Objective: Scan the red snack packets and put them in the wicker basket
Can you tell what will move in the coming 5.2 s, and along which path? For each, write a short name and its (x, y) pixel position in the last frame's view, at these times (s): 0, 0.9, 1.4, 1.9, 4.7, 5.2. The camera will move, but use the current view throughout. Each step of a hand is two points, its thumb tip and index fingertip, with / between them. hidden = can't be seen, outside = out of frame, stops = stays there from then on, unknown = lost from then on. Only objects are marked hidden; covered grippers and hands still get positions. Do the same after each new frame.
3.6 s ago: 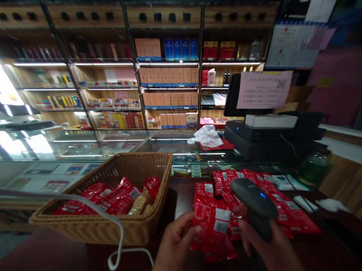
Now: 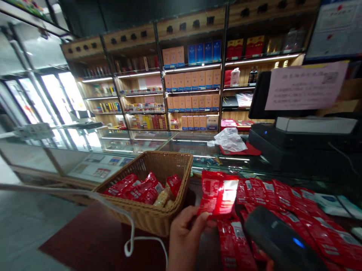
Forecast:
red snack packet: (218, 195) (172, 183) (172, 183) (172, 183) hidden hidden
red snack packet: (223, 199) (223, 199) (222, 199) (223, 200) (167, 151) (149, 185)
left hand: (209, 212)/(210, 217) (174, 160)/(174, 157) (222, 191)/(218, 187) (222, 191)/(220, 192) (159, 165)/(158, 166) (159, 159)/(154, 161)

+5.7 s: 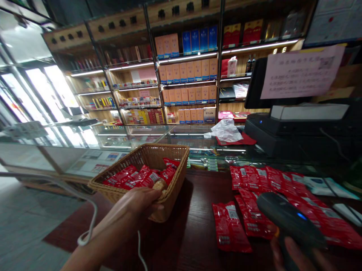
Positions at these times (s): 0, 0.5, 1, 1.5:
red snack packet: (230, 226) (232, 225) (232, 234) (240, 238)
left hand: (164, 204)/(160, 205) (225, 215)/(219, 200) (220, 206)/(220, 210) (239, 236)/(231, 207)

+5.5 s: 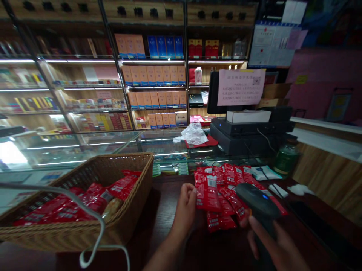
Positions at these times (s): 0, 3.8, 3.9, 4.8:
black handheld barcode scanner: (257, 203) hidden (273, 213) (242, 205)
red snack packet: (207, 191) (92, 202) stops
red snack packet: (221, 215) (221, 215) (221, 215) (207, 240)
left hand: (196, 188)/(196, 192) (181, 203)/(186, 199) (195, 204)/(198, 202) (194, 218)/(192, 223)

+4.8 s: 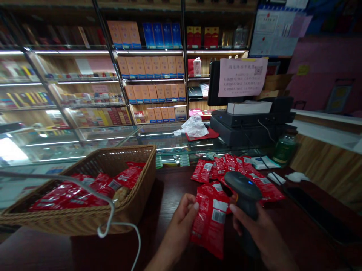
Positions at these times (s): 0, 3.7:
red snack packet: (210, 221) (98, 182)
red snack packet: (203, 171) (198, 184)
left hand: (198, 202)/(196, 207) (201, 188)/(197, 179)

